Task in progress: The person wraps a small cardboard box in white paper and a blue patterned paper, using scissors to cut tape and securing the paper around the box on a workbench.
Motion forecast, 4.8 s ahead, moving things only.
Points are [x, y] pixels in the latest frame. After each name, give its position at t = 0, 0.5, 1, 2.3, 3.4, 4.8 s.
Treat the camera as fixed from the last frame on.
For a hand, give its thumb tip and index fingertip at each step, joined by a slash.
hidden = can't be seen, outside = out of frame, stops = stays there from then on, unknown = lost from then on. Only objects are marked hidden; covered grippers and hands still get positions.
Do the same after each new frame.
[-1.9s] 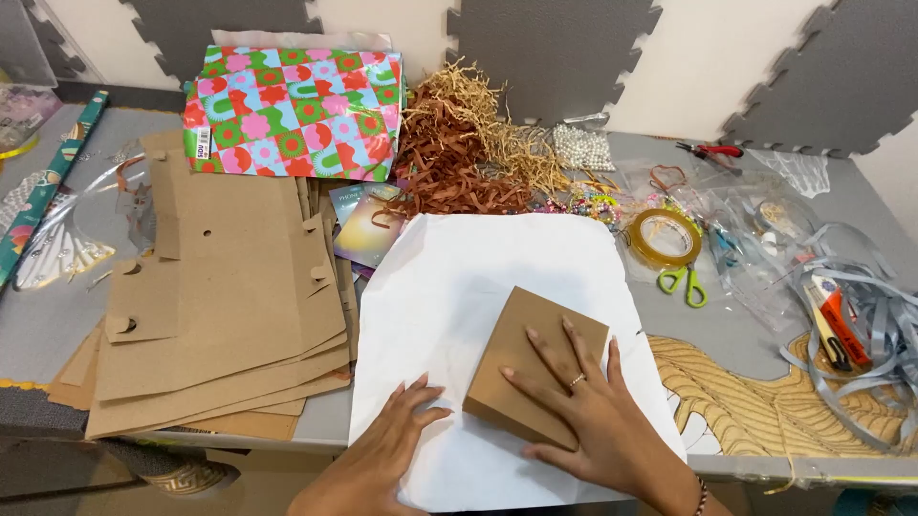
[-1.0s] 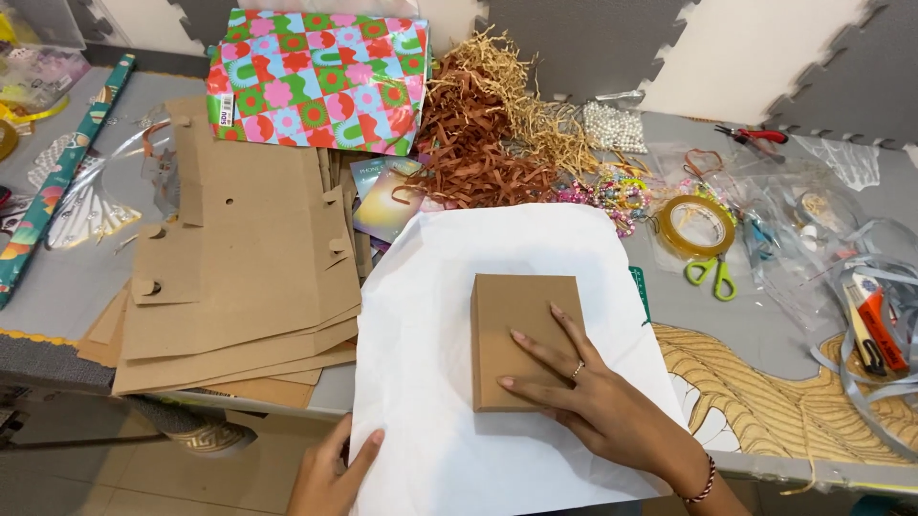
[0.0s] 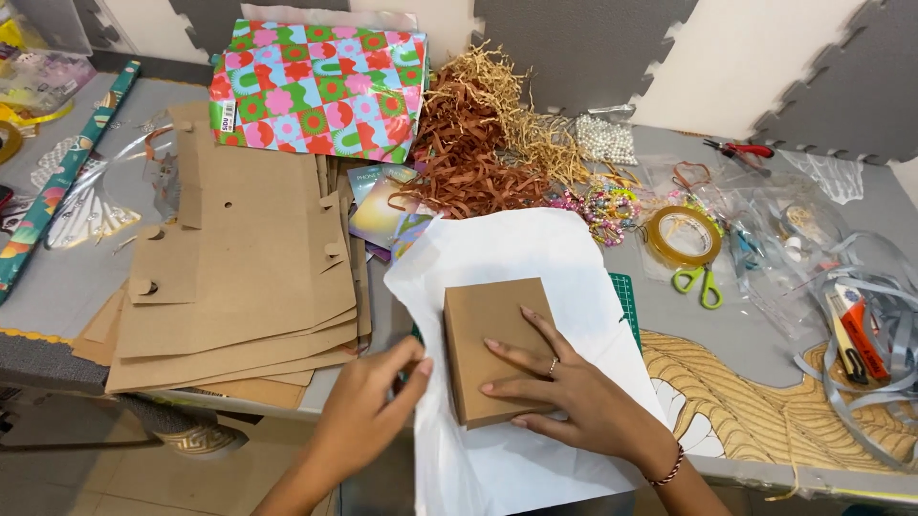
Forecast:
small brown cardboard box: [501, 353] [503, 347] [502, 348] [512, 351] [528, 346] [538, 344]
blue patterned wrapping paper with white back: [509, 365] [527, 355] [519, 360] [536, 360] [538, 352] [548, 358]
left hand: [429, 364]/[413, 384] [449, 337]/[456, 352] [411, 327]/[419, 297] [456, 298]/[431, 260] [501, 311]/[477, 262] [509, 311]/[484, 264]
right hand: [514, 419]/[481, 391] [512, 416]/[485, 393] [515, 412]/[485, 389] [514, 418]/[487, 402] [513, 491]/[488, 488] [680, 442]/[633, 481]

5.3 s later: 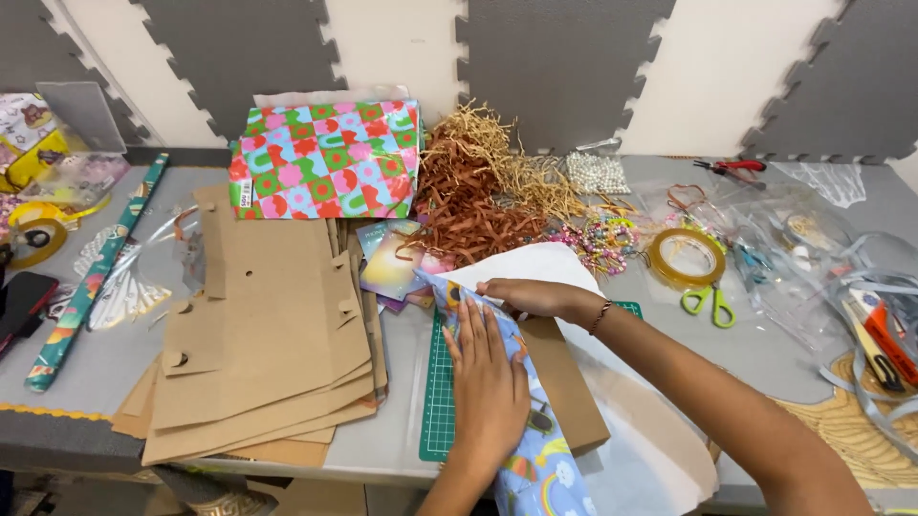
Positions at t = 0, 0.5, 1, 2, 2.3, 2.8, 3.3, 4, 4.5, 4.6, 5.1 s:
small brown cardboard box: [548, 384] [545, 383] [548, 391] [541, 394] [544, 394] [546, 388] [542, 390] [506, 403] [519, 401] stops
blue patterned wrapping paper with white back: [559, 390] [555, 378] [552, 382] [550, 390] [550, 400] [554, 396] [558, 400] [531, 387] [545, 387] stops
left hand: [516, 351]/[487, 306] [515, 350]/[483, 303] [524, 353]/[498, 306] [521, 354]/[494, 311] [519, 363]/[494, 313] [524, 350]/[495, 307] [499, 346]/[496, 311] [458, 394]/[422, 345] [481, 384]/[446, 332] [486, 382]/[449, 332] [501, 392]/[464, 337]
right hand: [479, 287]/[476, 304] [471, 264]/[477, 248] [464, 229]/[471, 231] [446, 265]/[460, 256] [493, 234]/[479, 227] [586, 404]/[573, 368] [569, 412]/[575, 354] [542, 417]/[535, 369] [551, 427]/[553, 370] stops

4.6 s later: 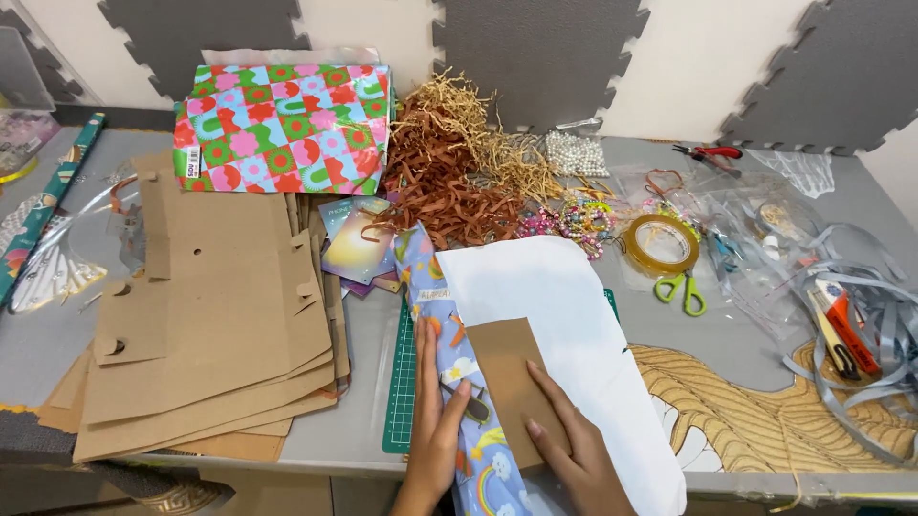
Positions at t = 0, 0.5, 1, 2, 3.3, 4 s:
small brown cardboard box: [502, 394] [504, 392] [505, 389] [504, 396] [521, 372] [519, 369]
blue patterned wrapping paper with white back: [531, 381] [530, 384] [530, 378] [496, 387] [531, 385] [543, 380]
left hand: [464, 376]/[425, 321] [480, 384]/[442, 327] [537, 416]/[455, 331] [333, 441]/[324, 411] [518, 368]/[506, 387] [423, 284]/[442, 278]
right hand: [528, 420]/[528, 362] [528, 423]/[527, 363] [539, 419]/[534, 361] [534, 416]/[541, 353] [543, 411]/[553, 352] [547, 421]/[566, 447]

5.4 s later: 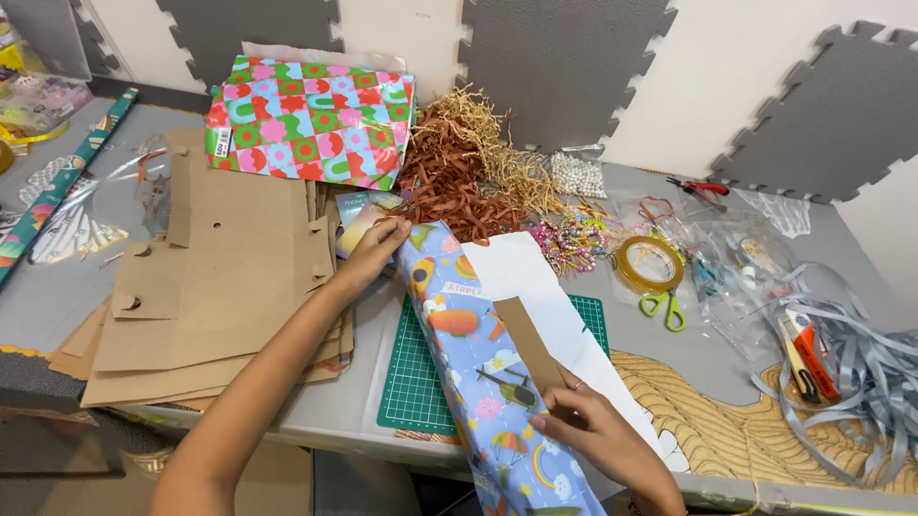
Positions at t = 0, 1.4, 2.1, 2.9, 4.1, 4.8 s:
left hand: [410, 224]/[403, 246] [505, 406]/[508, 359] [532, 421]/[522, 351] [545, 435]/[534, 360] [506, 380]/[523, 361] [510, 360]/[516, 341]
right hand: [529, 412]/[557, 432] [522, 408]/[552, 425] [571, 328]/[601, 346] [550, 327]/[559, 366] [527, 335]/[515, 295] [521, 342]/[512, 294]

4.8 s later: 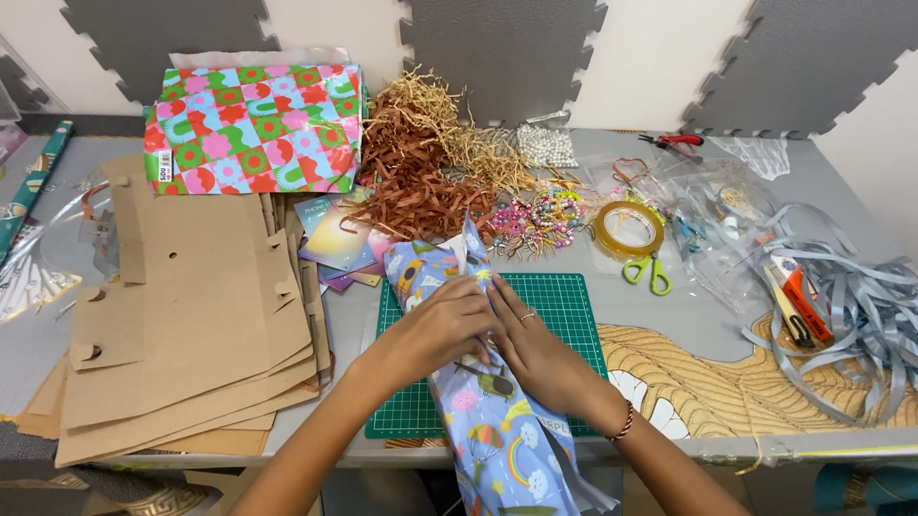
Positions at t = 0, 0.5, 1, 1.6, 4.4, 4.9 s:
blue patterned wrapping paper with white back: [488, 370] [490, 373] [491, 369] [490, 371] [458, 376] [470, 368]
left hand: [490, 357]/[494, 336] [498, 361]/[498, 355] [498, 357]/[507, 330] [500, 330]/[481, 283] [370, 510]/[383, 481] [473, 483]/[465, 445]
right hand: [498, 338]/[484, 288] [505, 346]/[508, 266] [494, 361]/[503, 271] [491, 367]/[498, 283] [531, 512]/[531, 504] [562, 443]/[530, 431]

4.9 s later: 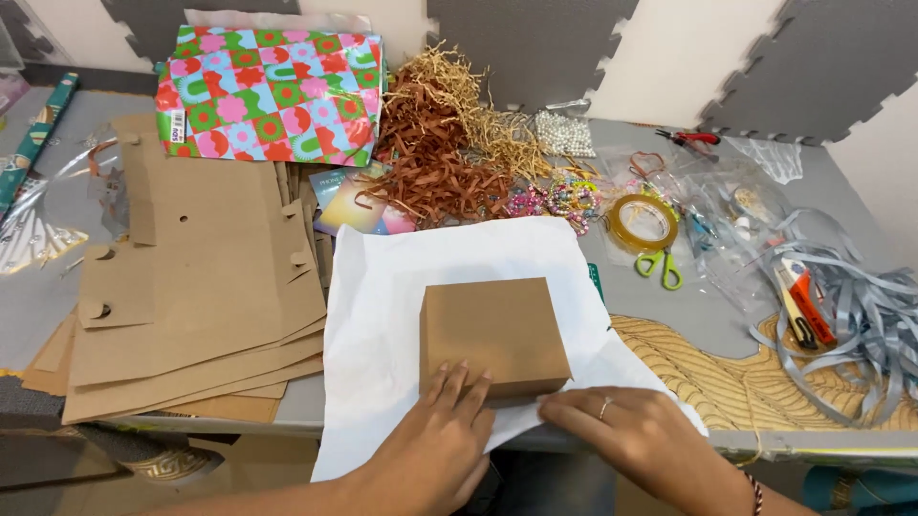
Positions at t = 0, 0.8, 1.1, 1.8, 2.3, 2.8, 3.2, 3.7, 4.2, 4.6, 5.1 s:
small brown cardboard box: [492, 340] [489, 316] [485, 309] [475, 310] [478, 310] [460, 321] [460, 331] [495, 332] [538, 383] [514, 378] [508, 364]
blue patterned wrapping paper with white back: [488, 344] [479, 316] [471, 311] [465, 310] [471, 311] [446, 331] [432, 338] [484, 330] [531, 374] [536, 371] [528, 370]
left hand: [483, 456]/[476, 419] [459, 347]/[451, 345] [452, 337]/[447, 326] [366, 358]/[328, 355] [418, 251]/[419, 250] [447, 325]/[443, 295] [455, 341]/[430, 310] [477, 368]/[485, 295] [487, 373]/[552, 348] [457, 366]/[417, 327] [471, 374]/[444, 315]
right hand: [578, 421]/[548, 407] [638, 332]/[630, 336] [623, 307]/[631, 289] [494, 377]/[483, 324] [491, 385]/[483, 326] [495, 383]/[481, 329] [497, 387]/[476, 334] [615, 358]/[628, 350] [598, 409]/[573, 358] [544, 440]/[542, 367] [524, 434]/[516, 371]

